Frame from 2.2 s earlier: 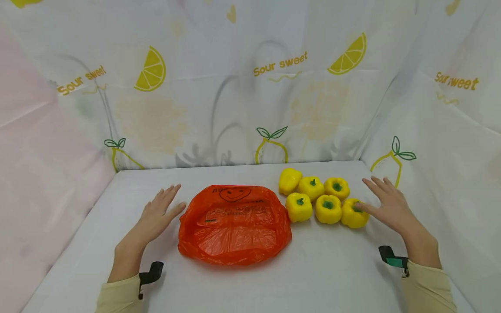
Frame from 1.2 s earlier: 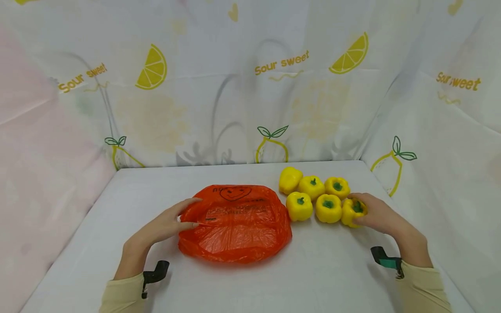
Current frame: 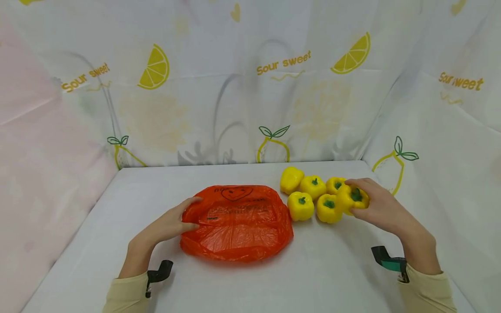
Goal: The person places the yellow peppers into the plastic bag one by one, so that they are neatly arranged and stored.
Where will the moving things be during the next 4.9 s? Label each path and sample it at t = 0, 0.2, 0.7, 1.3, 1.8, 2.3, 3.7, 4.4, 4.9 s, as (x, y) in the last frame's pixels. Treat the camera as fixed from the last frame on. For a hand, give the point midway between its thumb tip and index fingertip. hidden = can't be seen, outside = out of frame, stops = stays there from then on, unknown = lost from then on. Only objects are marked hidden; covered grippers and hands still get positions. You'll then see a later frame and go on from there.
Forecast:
yellow bell pepper: (352, 198) (342, 199) (307, 204) (272, 207) (245, 208) (225, 207) stops
right hand: (344, 197) (335, 198) (303, 203) (265, 206) (238, 208) (218, 207) (257, 191) (288, 199) (293, 204)

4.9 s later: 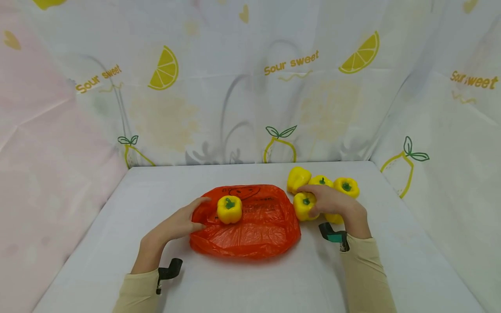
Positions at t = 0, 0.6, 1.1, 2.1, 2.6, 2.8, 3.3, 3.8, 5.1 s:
yellow bell pepper: (306, 206) (296, 193) (268, 199) (252, 204) stops
yellow bell pepper: (320, 184) (320, 184) (320, 184) (320, 184) (320, 184) (320, 184) (320, 184) (317, 189) (277, 199)
right hand: (300, 204) (291, 191) (264, 196) (247, 202) (258, 194) (270, 186) (305, 174) (310, 183) (269, 197)

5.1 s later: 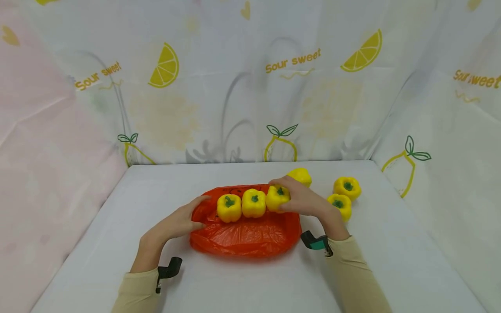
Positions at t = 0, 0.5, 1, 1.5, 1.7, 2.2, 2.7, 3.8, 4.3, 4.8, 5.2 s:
yellow bell pepper: (340, 207) (340, 207) (340, 207) (340, 207) (340, 207) (338, 208) (325, 203) (267, 224) (233, 230) (220, 233) (218, 232)
right hand: (270, 196) (265, 201) (281, 194) (308, 193) (315, 195) (327, 206) (316, 200) (257, 224) (225, 232) (214, 236) (216, 236)

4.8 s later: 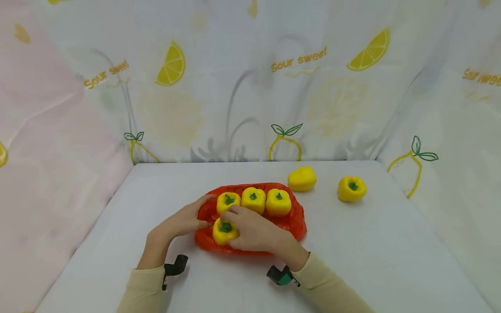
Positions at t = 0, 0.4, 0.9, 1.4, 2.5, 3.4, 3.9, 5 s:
yellow bell pepper: (352, 189) (352, 189) (352, 189) (352, 189) (347, 189) (327, 183) (295, 194) (253, 229)
right hand: (219, 234) (221, 234) (241, 218) (283, 184) (343, 188) (321, 180) (287, 193) (248, 223)

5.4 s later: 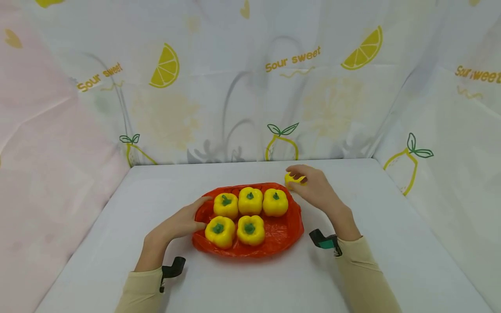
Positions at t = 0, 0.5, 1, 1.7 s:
right hand: (284, 178) (299, 175) (300, 180) (294, 175)

